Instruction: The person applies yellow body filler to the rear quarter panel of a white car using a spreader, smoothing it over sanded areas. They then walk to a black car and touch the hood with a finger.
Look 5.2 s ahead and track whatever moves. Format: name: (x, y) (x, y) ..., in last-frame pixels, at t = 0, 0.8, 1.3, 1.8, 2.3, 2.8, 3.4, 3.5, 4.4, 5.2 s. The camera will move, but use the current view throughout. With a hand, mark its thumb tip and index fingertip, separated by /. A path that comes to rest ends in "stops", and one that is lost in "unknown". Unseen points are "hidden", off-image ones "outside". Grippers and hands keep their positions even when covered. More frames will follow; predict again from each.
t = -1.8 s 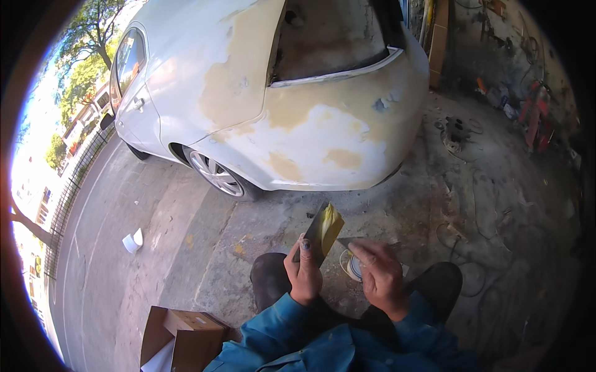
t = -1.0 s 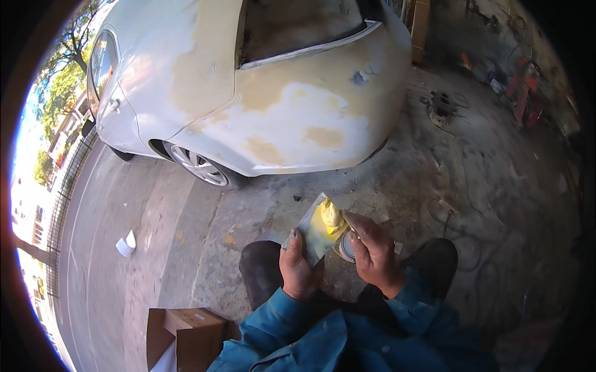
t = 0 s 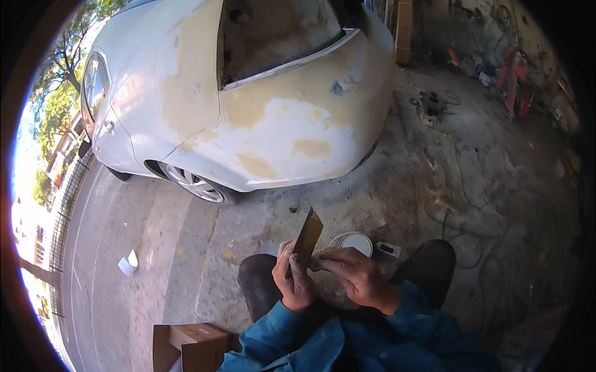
small metal filler spreader: (321, 259) (330, 234) (318, 242) (335, 222) (327, 248) (326, 255) (340, 236) (345, 231) (321, 259) (323, 237)
left hand: (294, 254)/(300, 238) (287, 247)/(302, 238) (297, 250)/(304, 234) (287, 245)/(302, 231) (277, 241)/(296, 233) (307, 248)/(309, 231) (289, 244)/(309, 234) (288, 242)/(308, 233) (291, 247)/(297, 232) (285, 241)/(304, 230)
right hand: (338, 270)/(321, 259) (337, 258)/(314, 244) (332, 259)/(316, 244) (341, 237)/(334, 215) (331, 271)/(309, 260) (337, 264)/(321, 250) (348, 244)/(339, 226) (353, 241)/(343, 222) (337, 264)/(318, 254) (330, 257)/(309, 243)

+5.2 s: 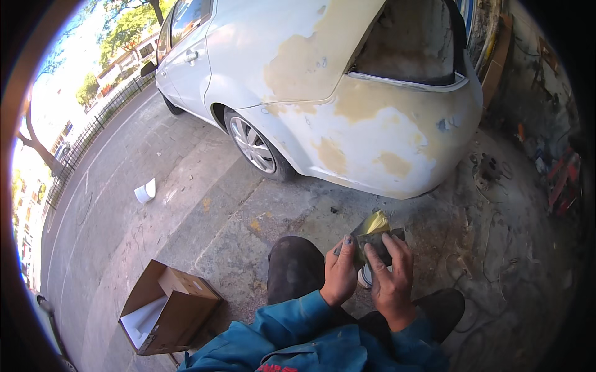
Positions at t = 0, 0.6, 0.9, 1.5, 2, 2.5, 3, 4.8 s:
large metal putty mixing plate: (365, 232) (369, 233) (366, 245) (365, 232) (373, 233) (369, 246) (364, 233) (372, 247)
small metal filler spreader: (381, 246) (372, 258) (417, 237) (378, 250) (374, 257) (406, 240) (382, 253) (400, 242)
left hand: (343, 236)/(362, 233) (357, 247)/(364, 232) (342, 240)/(362, 236) (342, 238)/(360, 235) (363, 249)/(368, 231) (346, 241)/(366, 237) (340, 234)/(360, 231) (357, 254)/(363, 242)
right hand: (377, 267)/(368, 247) (378, 273)/(370, 256) (421, 251)/(416, 236) (376, 271)/(366, 253) (381, 269)/(376, 250) (411, 253)/(409, 233) (374, 272)/(365, 253) (404, 252)/(401, 236)

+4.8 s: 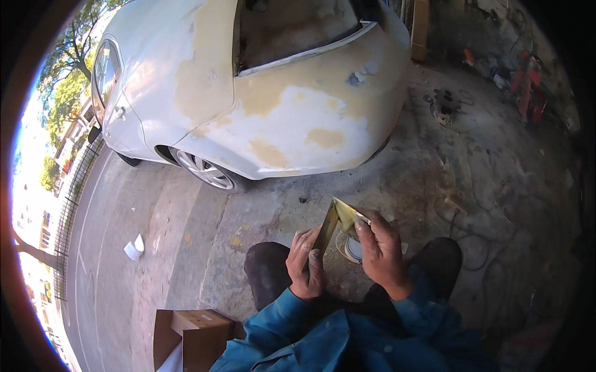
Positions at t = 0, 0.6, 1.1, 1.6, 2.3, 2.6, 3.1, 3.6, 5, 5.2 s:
large metal putty mixing plate: (325, 231) (317, 228) (323, 229) (325, 227) (332, 233) (327, 228) (315, 222) (305, 221) stops
small metal filler spreader: (351, 217) (378, 210) (356, 219) (343, 219) (362, 220) (363, 216) (343, 221) (344, 236) (320, 242) (328, 243)
left hand: (310, 244)/(316, 228) (293, 233)/(312, 220) (299, 233)/(319, 223) (314, 243)/(316, 225) (307, 234)/(327, 225) (304, 232)/(323, 222) (305, 238)/(311, 222) (292, 231)/(306, 220) (304, 236)/(309, 222) (298, 234)/(308, 223)
right hand: (360, 225)/(351, 210) (386, 223)/(377, 207) (360, 239)/(347, 221) (355, 234)/(345, 218) (365, 231)/(359, 213) (364, 233)/(355, 214) (352, 236)/(342, 220) (357, 240)/(345, 228) (335, 250)/(318, 237) (345, 247)/(331, 238)

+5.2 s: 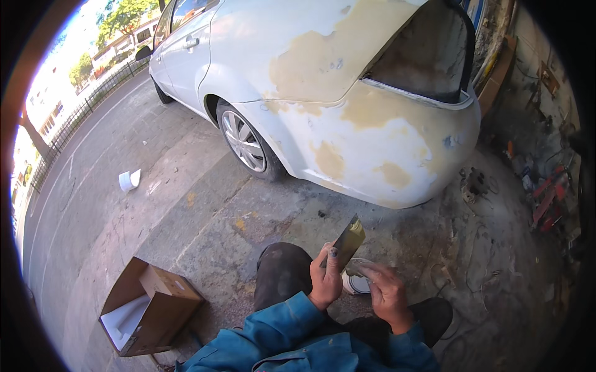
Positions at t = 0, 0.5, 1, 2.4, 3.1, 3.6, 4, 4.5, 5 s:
large metal putty mixing plate: (346, 244) (352, 253) (340, 242) (354, 253) (353, 244) (355, 250) (368, 241) (376, 247) (364, 249)
small metal filler spreader: (360, 269) (378, 261) (350, 273) (379, 255) (358, 267) (393, 254) (402, 256) (390, 254) (414, 240)
left hand: (334, 250)/(344, 242) (333, 246)/(351, 244) (320, 244)/(337, 241) (336, 247)/(353, 245) (341, 253)/(349, 244) (333, 244)/(350, 239) (344, 242)/(362, 240) (365, 255)/(370, 243) (341, 242)/(356, 236)
right hand: (374, 277)/(366, 265) (385, 266)/(384, 247) (359, 283)/(351, 268) (377, 270)/(372, 251) (366, 279)/(358, 263) (393, 263)/(395, 242) (392, 277)/(394, 256) (392, 270)/(395, 250) (416, 254)/(417, 235)

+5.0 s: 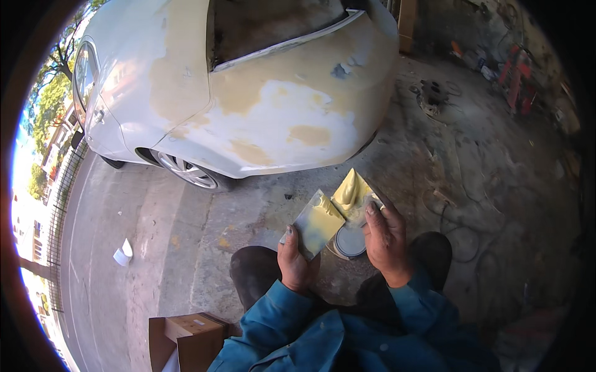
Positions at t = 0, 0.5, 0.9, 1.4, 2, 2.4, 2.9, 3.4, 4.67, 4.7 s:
large metal putty mixing plate: (315, 224) (312, 225) (300, 216) (281, 212) (248, 203) (83, 185) (105, 36) outside outside outside
small metal filler spreader: (357, 196) (352, 203) (358, 211) (314, 198) (265, 184) (137, 103) (209, 49) (224, 31) (187, 26) (183, 29)
left hand: (286, 229)/(302, 215) (285, 226)/(305, 214) (273, 221)/(291, 207) (257, 216)/(272, 208) (221, 219)/(246, 208) (61, 204)/(79, 191) (77, 50)/(92, 41) outside outside outside
right hand: (366, 210)/(358, 188) (361, 218)/(354, 200) (370, 211)/(362, 200) (323, 209)/(311, 193) (272, 212)/(244, 206) (152, 91)/(143, 90) (232, 31)/(237, 39) (213, 35)/(229, 36) (174, 42)/(195, 14) (169, 45)/(190, 17)

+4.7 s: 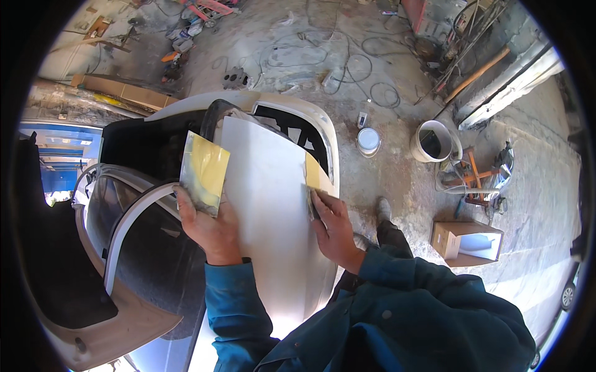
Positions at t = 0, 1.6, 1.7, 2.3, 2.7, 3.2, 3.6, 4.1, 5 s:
large metal putty mixing plate: (203, 173) (302, 233) (302, 233) (221, 237) (221, 238) (221, 238) (219, 241) (217, 239) (219, 236)
small metal filler spreader: (314, 202) (337, 231) (334, 240) (310, 155) (310, 169) (310, 218) (321, 167) (316, 199) (307, 173)
left hand: (186, 183)/(189, 173) (279, 254)/(292, 232) (282, 257)/(290, 234) (199, 265)/(210, 246) (198, 264)/(212, 245) (206, 263)/(204, 247) (225, 253)/(197, 251) (207, 257)/(204, 247) (225, 250)/(198, 249)
right hand: (318, 217)/(313, 191) (349, 248)/(331, 237) (341, 261)/(321, 252) (323, 169)/(309, 152) (318, 182)/(302, 163) (316, 237)/(296, 220) (333, 180)/(322, 161) (325, 214)/(313, 193) (321, 187)/(305, 170)

